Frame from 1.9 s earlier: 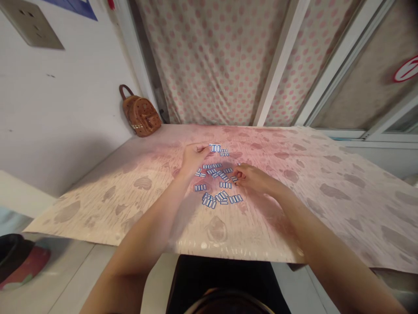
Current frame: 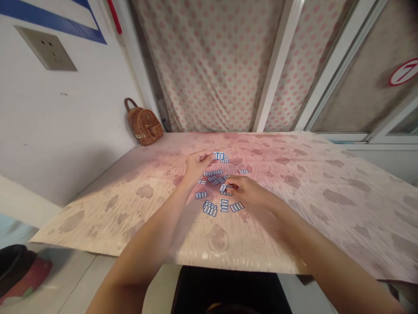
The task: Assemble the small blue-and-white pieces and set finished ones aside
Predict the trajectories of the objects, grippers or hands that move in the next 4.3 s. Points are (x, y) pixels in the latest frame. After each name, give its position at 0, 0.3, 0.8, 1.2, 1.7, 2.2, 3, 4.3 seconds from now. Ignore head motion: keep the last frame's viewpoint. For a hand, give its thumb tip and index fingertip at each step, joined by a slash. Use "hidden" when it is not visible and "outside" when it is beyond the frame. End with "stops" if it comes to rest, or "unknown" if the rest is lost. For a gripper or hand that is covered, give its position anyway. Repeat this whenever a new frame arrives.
blue-and-white striped piece: (219, 156) (224, 159) (231, 165) (233, 168) (234, 168) (234, 169) (233, 165) (245, 166)
blue-and-white striped piece: (223, 188) (228, 173) (233, 167) (235, 168) (235, 168) (235, 169) (234, 165) (246, 166)
left hand: (217, 155)/(217, 156) (224, 159)/(223, 160) (231, 166)/(231, 165) (232, 168)/(234, 168) (233, 169)/(235, 169) (235, 170)/(237, 169) (233, 164)/(232, 164) (245, 173)/(246, 161)
right hand: (229, 189)/(231, 194) (230, 177)/(233, 177) (237, 171)/(241, 178) (238, 171)/(242, 179) (239, 171)/(242, 179) (239, 172)/(242, 179) (236, 172)/(234, 165) (242, 165)/(240, 167)

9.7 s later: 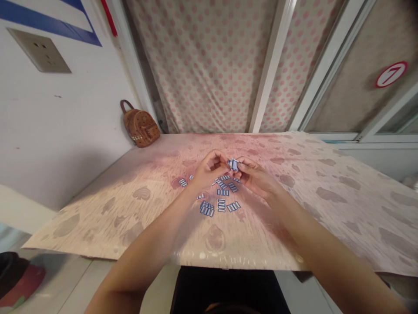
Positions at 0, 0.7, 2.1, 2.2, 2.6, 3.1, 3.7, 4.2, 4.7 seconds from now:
blue-and-white striped piece: (233, 165) (233, 165) (231, 164) (231, 165) (230, 163) (230, 164) (205, 158) (213, 161) (213, 161)
blue-and-white striped piece: (234, 165) (233, 165) (232, 164) (232, 165) (232, 163) (231, 164) (206, 158) (213, 161) (213, 161)
left hand: (232, 167)/(227, 163) (231, 165)/(226, 163) (231, 164)/(230, 165) (230, 164)/(230, 166) (232, 168)/(231, 157) (232, 167)/(231, 158) (203, 159)/(202, 160) (209, 161)/(207, 162) unknown

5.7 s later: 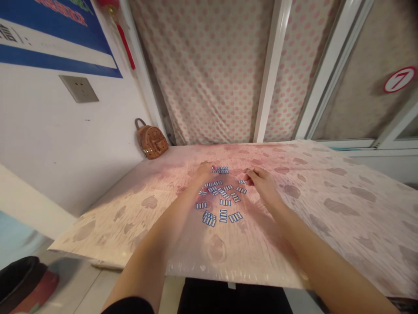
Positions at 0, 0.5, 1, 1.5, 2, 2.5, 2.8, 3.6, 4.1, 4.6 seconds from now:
blue-and-white striped piece: (217, 183) (217, 183) (217, 183) (217, 183) (217, 183) (218, 183) (218, 183) (232, 178) (236, 175) (237, 174)
left hand: (217, 175)/(217, 171) (219, 173)/(221, 170) (216, 172)/(218, 169) (209, 188)/(207, 184) (206, 178)/(207, 180) (218, 184)/(215, 183) (216, 183)/(215, 182) (217, 173)/(219, 173) (222, 197)/(225, 199) (221, 205)/(223, 201)
right hand: (246, 170)/(245, 175) (246, 169)/(245, 174) (246, 170)/(246, 175) (243, 172)/(244, 178) (242, 172)/(243, 177) (242, 172)/(242, 176) (242, 173)/(241, 177) (237, 178)/(238, 182) (241, 175)/(241, 177) (242, 175)/(241, 177)

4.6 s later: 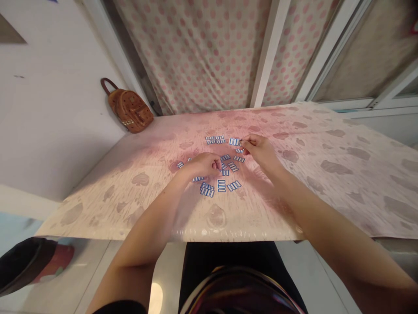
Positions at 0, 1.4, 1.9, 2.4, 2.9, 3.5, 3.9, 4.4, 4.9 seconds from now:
blue-and-white striped piece: (235, 141) (234, 141) (233, 142) (230, 148) (233, 144) (236, 140) (234, 139) (237, 174) (235, 174)
blue-and-white striped piece: (234, 186) (237, 185) (236, 180) (226, 148) (224, 141) (229, 142) (221, 138) (209, 136) (208, 136)
left hand: (218, 175)/(220, 172) (238, 192)/(234, 182) (235, 177)/(237, 177) (227, 149)/(224, 150) (230, 146)/(227, 139) (227, 142)/(226, 143) (216, 138)/(215, 139) (206, 136)/(205, 136) (203, 137)/(204, 137)
right hand: (241, 142)/(240, 144) (242, 142)/(241, 145) (241, 142)/(242, 145) (233, 147)/(235, 150) (232, 146)/(234, 146) (238, 140)/(243, 143) (236, 141)/(242, 143) (234, 172)/(236, 175) (220, 194)/(222, 183)

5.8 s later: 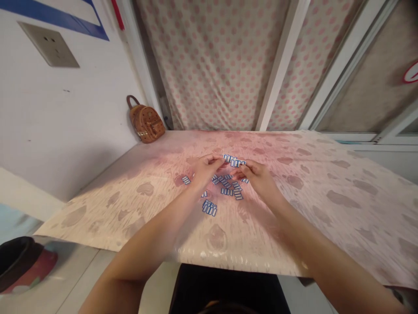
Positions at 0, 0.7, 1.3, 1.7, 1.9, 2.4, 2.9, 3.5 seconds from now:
blue-and-white striped piece: (229, 159) (233, 158) (237, 161) stops
left hand: (226, 159)/(226, 160) (231, 158)/(229, 160) (233, 162)/(231, 163) (236, 163)/(234, 158) (236, 163)/(235, 161) stops
right hand: (237, 164)/(237, 169) (246, 161)/(243, 168) (244, 159)/(240, 169) (241, 162)/(241, 172) (241, 162)/(241, 170) (244, 161)/(247, 168) (242, 163)/(244, 170) (241, 163)/(244, 169)

